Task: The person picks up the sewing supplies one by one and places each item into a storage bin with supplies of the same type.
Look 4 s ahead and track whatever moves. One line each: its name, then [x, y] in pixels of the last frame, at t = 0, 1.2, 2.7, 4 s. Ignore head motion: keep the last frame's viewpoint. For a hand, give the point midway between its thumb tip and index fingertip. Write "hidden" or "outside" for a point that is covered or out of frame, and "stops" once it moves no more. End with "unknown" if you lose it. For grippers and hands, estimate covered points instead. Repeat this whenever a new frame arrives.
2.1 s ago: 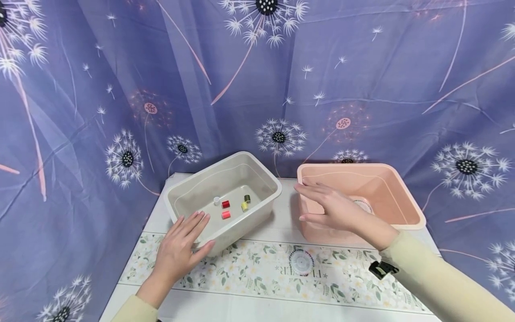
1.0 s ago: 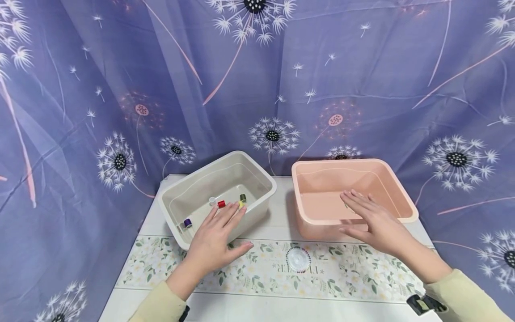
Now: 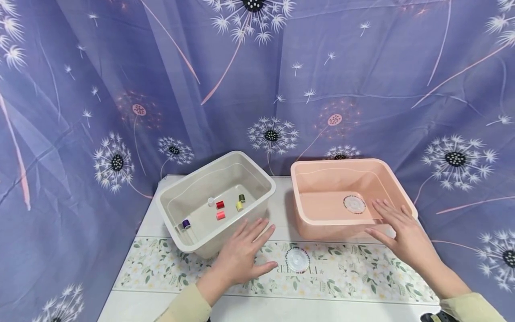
left hand: [278, 244] [289, 251] unknown

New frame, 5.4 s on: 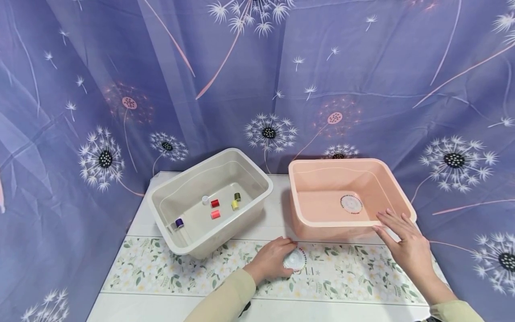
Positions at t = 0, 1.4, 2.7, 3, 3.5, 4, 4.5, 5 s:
round white wheel of sewing pins: [295, 259] [293, 259] [293, 259] [292, 258] [292, 258] [291, 256] [287, 254] [283, 250]
left hand: [298, 257] [299, 256] [298, 258] [298, 257] [298, 256] [296, 253] [292, 251] [289, 247]

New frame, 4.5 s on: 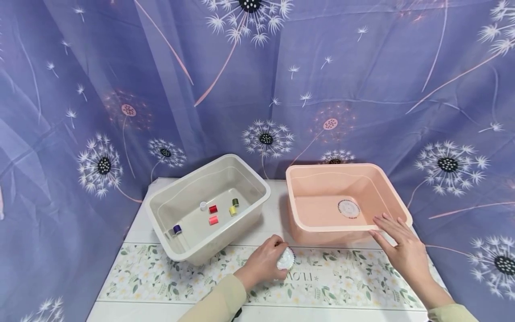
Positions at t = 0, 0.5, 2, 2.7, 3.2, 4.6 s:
round white wheel of sewing pins: [285, 259] [280, 254] [289, 210] [310, 198] [317, 195] hidden
left hand: [290, 256] [286, 252] [293, 208] [314, 197] [321, 195] unknown

